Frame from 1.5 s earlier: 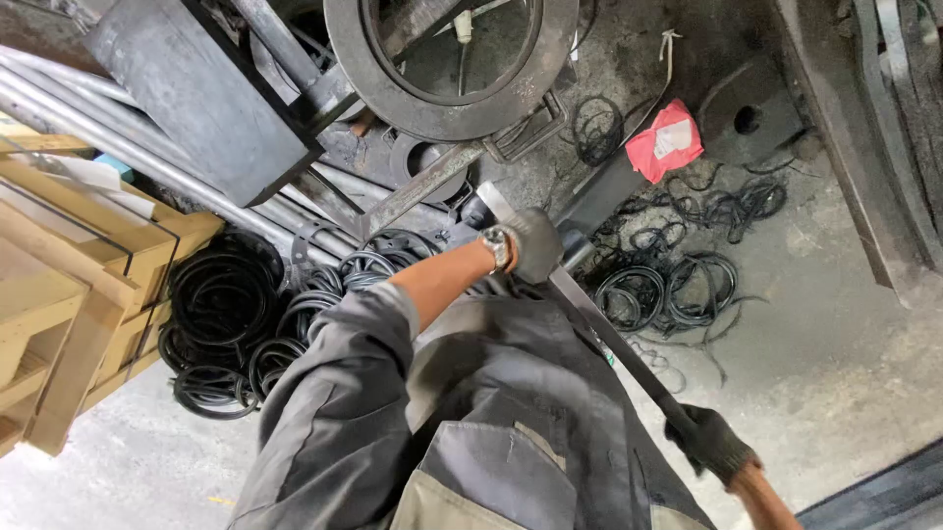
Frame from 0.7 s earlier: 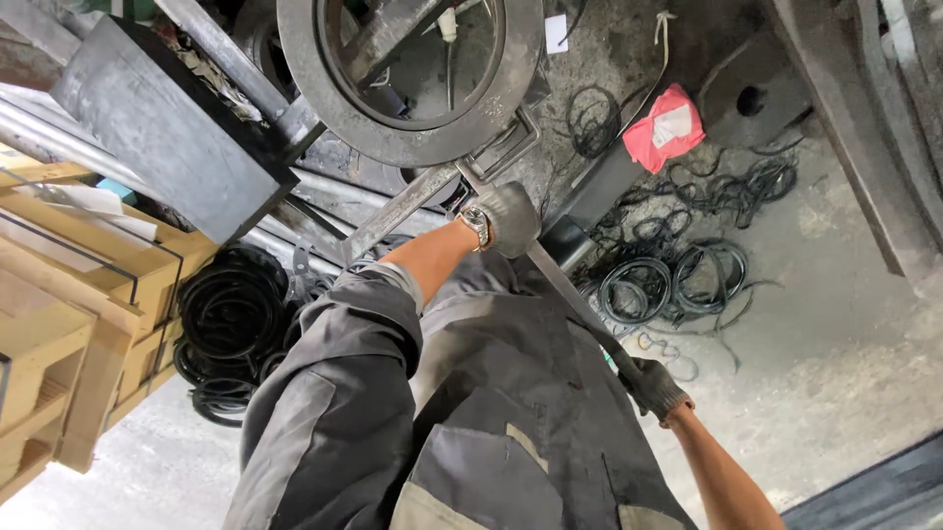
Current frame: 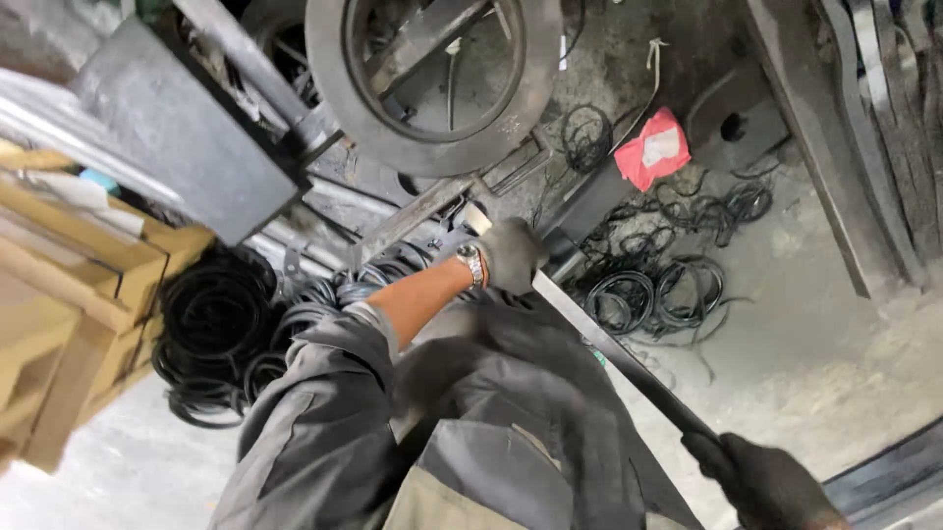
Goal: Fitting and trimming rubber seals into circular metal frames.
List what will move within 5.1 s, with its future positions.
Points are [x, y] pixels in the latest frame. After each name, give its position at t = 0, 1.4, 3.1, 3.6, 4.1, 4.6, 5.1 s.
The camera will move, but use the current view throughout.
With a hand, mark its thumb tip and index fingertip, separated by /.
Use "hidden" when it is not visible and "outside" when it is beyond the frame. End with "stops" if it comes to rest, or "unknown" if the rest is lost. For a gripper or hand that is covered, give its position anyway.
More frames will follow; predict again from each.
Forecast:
flat metal pry bar: [604, 342] [310, 189] stops
flat metal ring lid: [433, 53] outside hidden hidden outside [260, 48] [297, 60]
left hand: [525, 283]/[526, 271] [494, 183]/[493, 198] [369, 116]/[369, 84] outside [326, 159]/[338, 126] [295, 205]/[306, 190] [316, 201]/[338, 196]
right hand: [696, 436]/[715, 464] [492, 84]/[494, 96] unknown

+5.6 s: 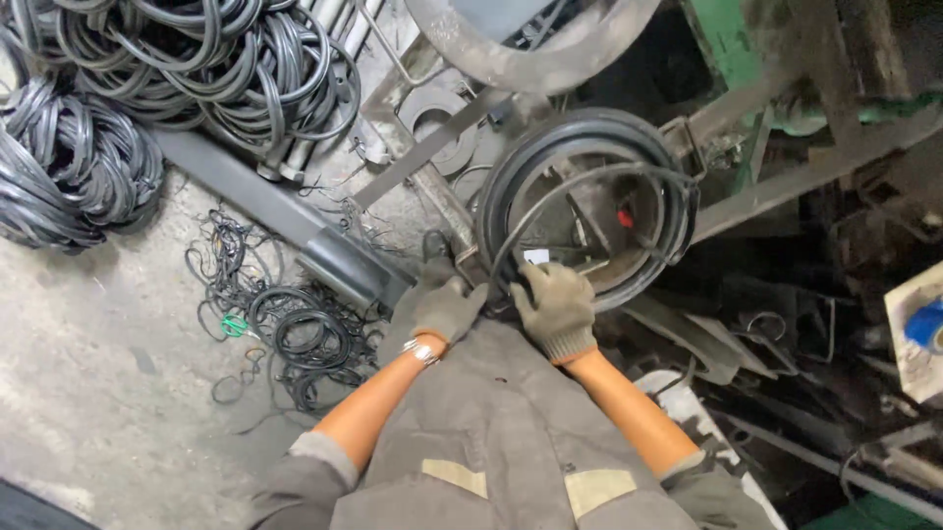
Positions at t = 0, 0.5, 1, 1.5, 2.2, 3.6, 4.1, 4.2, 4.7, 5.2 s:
grooved circular metal frame: [585, 215] [556, 194] [546, 204] [509, 217] [511, 178] [530, 175] [452, 177] [450, 166] [520, 139] [618, 133]
black rubber seal ring: [586, 211] [556, 198] [563, 189] [529, 208] hidden hidden hidden hidden hidden hidden
left hand: [485, 283]/[463, 287] [490, 246]/[479, 254] [480, 239]/[477, 243] [474, 241]/[474, 229] [447, 216]/[440, 223] [485, 188]/[488, 185] [433, 204]/[433, 209] [421, 198]/[417, 208] [420, 184]/[401, 186] [461, 185]/[432, 186]
right hand: [510, 288]/[519, 271] [495, 229]/[529, 225] [508, 200]/[515, 216] [503, 207]/[516, 215] unknown

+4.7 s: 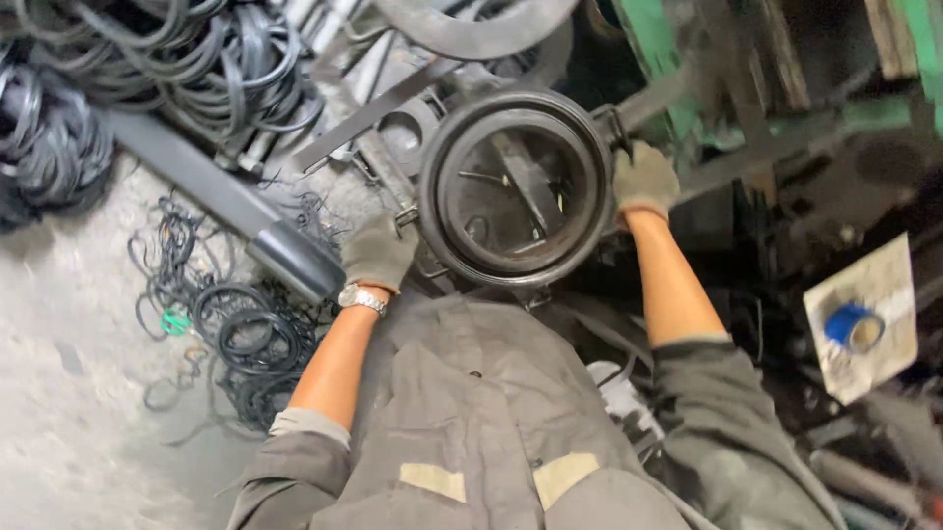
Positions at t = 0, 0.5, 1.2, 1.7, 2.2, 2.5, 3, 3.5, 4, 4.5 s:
grooved circular metal frame: [516, 187] [545, 169] outside stops
metal scissors: hidden hidden [674, 370] [666, 355] [662, 366] [668, 356] [658, 352] [664, 349] [657, 351] [658, 364]
left hand: [411, 226]/[391, 227] [453, 225]/[422, 226] [587, 260]/[555, 243] [666, 290]/[654, 277] [655, 285]/[663, 263] [658, 277]/[664, 259] [673, 287]/[672, 274] [677, 332]/[674, 327] [676, 342]/[669, 332] [668, 338]/[665, 334]
right hand: [623, 153]/[634, 150] [675, 212]/[670, 207] [606, 373]/[607, 378] [629, 365]/[640, 373] [637, 368]/[635, 376] [637, 359]/[638, 363] [630, 352]/[623, 359] [642, 342]/[629, 342] [635, 343]/[618, 347] [639, 351]/[622, 357]

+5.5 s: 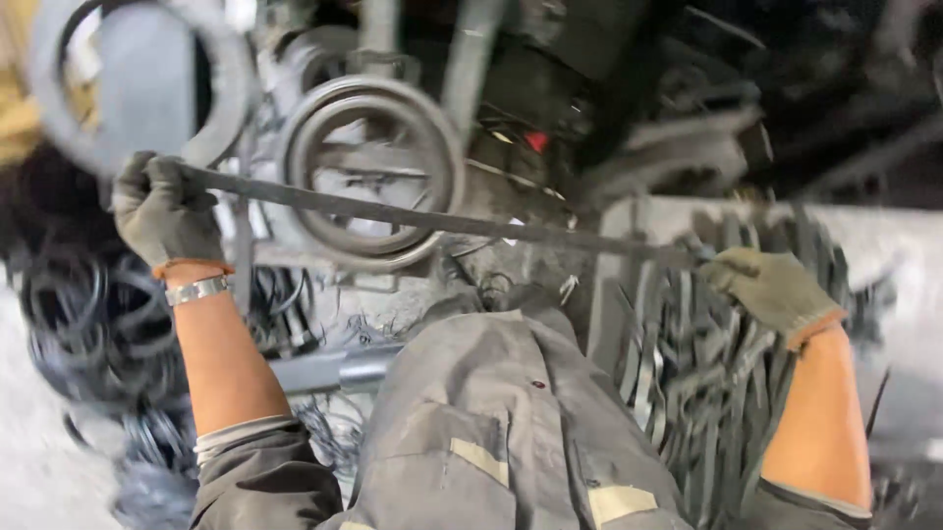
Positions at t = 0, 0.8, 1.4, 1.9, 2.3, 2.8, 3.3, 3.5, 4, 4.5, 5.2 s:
long black rubber strip: [435, 221] [303, 110] [300, 105] [297, 105] [291, 106] [322, 122] [316, 132] [307, 121] [303, 127] [306, 114] [318, 91]
left hand: [157, 156]/[153, 153] [317, 331]/[316, 333] [387, 239]/[372, 242] [421, 243]/[409, 240] [419, 240]/[407, 242] [404, 247]/[394, 252] [393, 244]/[385, 246] [416, 231]/[410, 234] [434, 217]/[437, 229] [347, 173]/[351, 191] [380, 174]/[348, 186]
right hand: [695, 286]/[696, 287] [455, 3]/outside [468, 69]/[482, 53] [440, 64]/[454, 52] [397, 59]/[396, 33] [327, 132]/[336, 119] [338, 133]/[339, 130] [349, 161]/[352, 150] [398, 209]/[382, 213] [425, 245]/[418, 222] [434, 170]/[425, 169]

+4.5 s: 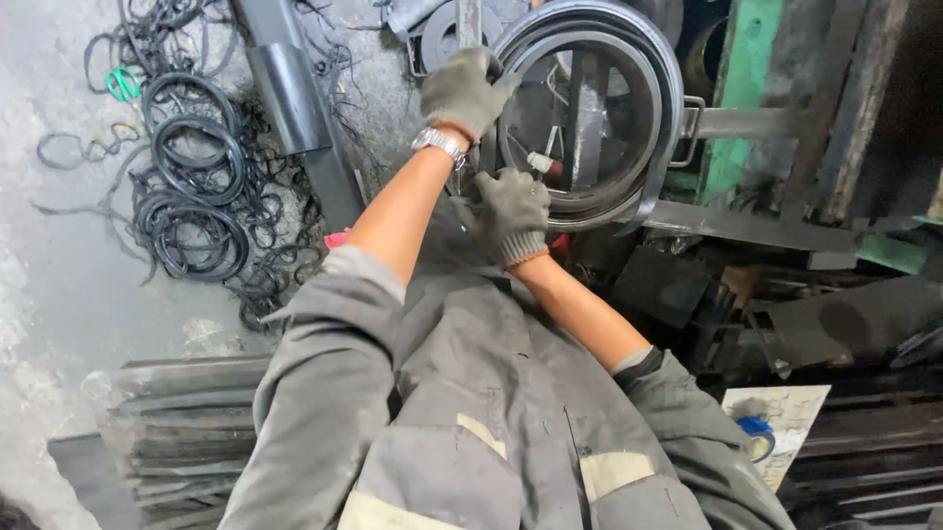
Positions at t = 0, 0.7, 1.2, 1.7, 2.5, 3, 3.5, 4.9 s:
long black rubber strip: [582, 15] [606, 18] [550, 17] [519, 7] outside outside outside [629, 124]
left hand: [513, 76]/[489, 76] [516, 112]/[494, 72] [516, 112]/[498, 65] [513, 118]/[500, 65] outside outside [634, 34]/[641, 33] [605, 105]/[614, 115]
right hand: [458, 202]/[480, 188] [535, 187]/[534, 176] [530, 182]/[530, 171] [535, 175]/[539, 165] [536, 175]/[542, 156] [521, 150]/[534, 130] [522, 148]/[530, 133] [581, 115]/[578, 130]

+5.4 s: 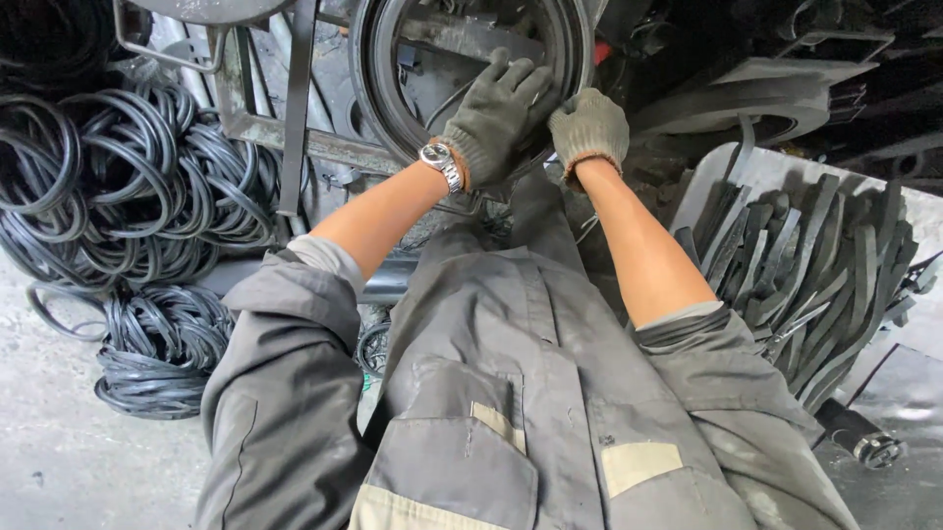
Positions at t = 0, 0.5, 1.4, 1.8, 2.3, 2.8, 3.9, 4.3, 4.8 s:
long black rubber strip: [584, 37] [591, 33] outside outside outside outside outside outside outside
left hand: [525, 144]/[557, 91] [543, 142]/[578, 86] [536, 155]/[571, 87] [535, 158]/[568, 83] [522, 183]/[558, 108] [509, 187]/[548, 118] [512, 129]/[550, 79] [512, 137]/[565, 69] [505, 123]/[559, 69]
right hand: [559, 118]/[572, 113] [560, 124]/[580, 116] [571, 120]/[590, 113] [644, 48]/[661, 40] [698, 2]/[711, 2] [696, 39]/[711, 46] [563, 90]/[576, 110] [580, 101]/[595, 110] [531, 122]/[544, 124]

